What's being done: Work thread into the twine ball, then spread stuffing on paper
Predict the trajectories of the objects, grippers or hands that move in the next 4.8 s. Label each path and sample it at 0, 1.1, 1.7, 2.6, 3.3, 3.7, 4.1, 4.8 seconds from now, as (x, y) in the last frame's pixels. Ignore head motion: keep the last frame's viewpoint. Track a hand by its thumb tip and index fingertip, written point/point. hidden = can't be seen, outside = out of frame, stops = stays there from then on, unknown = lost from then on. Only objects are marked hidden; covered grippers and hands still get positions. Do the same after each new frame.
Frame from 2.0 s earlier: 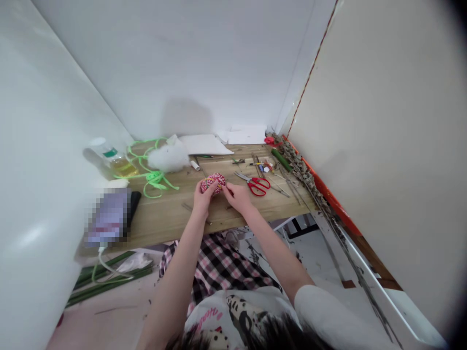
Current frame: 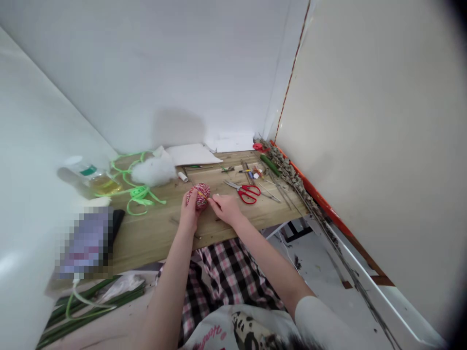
left hand: (196, 189)/(196, 189) (202, 193)/(202, 190) (194, 189)/(196, 188) (191, 191)/(190, 188) (204, 195)/(197, 193) (199, 193)/(195, 189) (204, 196)/(200, 191) (201, 197)/(198, 190)

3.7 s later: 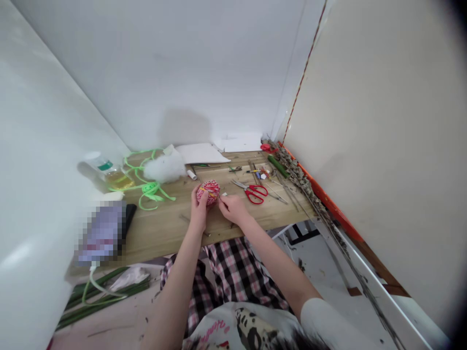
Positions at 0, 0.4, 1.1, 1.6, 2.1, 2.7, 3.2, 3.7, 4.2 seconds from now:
left hand: (208, 191)/(203, 187) (213, 193)/(208, 188) (209, 194)/(207, 188) (209, 195)/(207, 190) (213, 194)/(209, 191) (211, 192)/(203, 189) (213, 194)/(206, 188) (200, 189)/(200, 187) (198, 188)/(199, 187)

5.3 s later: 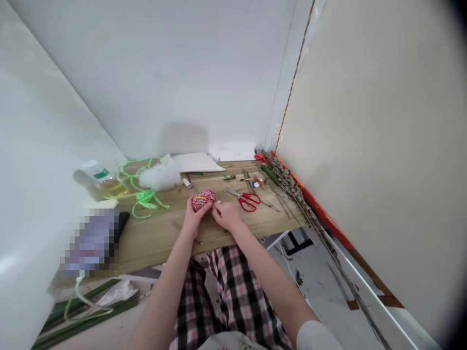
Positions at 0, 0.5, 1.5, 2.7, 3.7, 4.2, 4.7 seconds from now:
left hand: (209, 202)/(198, 194) (207, 199)/(200, 196) (199, 196)/(200, 195) (203, 198)/(199, 196) (204, 200)/(195, 193) stops

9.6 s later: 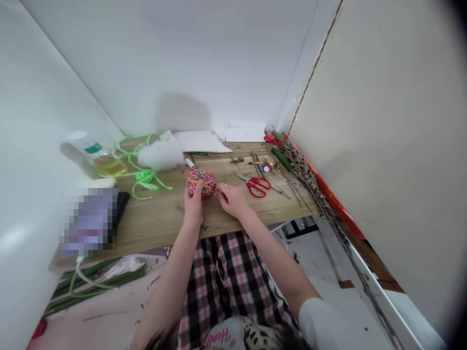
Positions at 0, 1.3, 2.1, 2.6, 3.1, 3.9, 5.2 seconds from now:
left hand: (201, 180)/(198, 177) (212, 185)/(199, 178) (203, 182)/(198, 179) (212, 185)/(202, 179) (212, 185)/(204, 180) (207, 183)/(200, 177) (207, 184)/(196, 180)

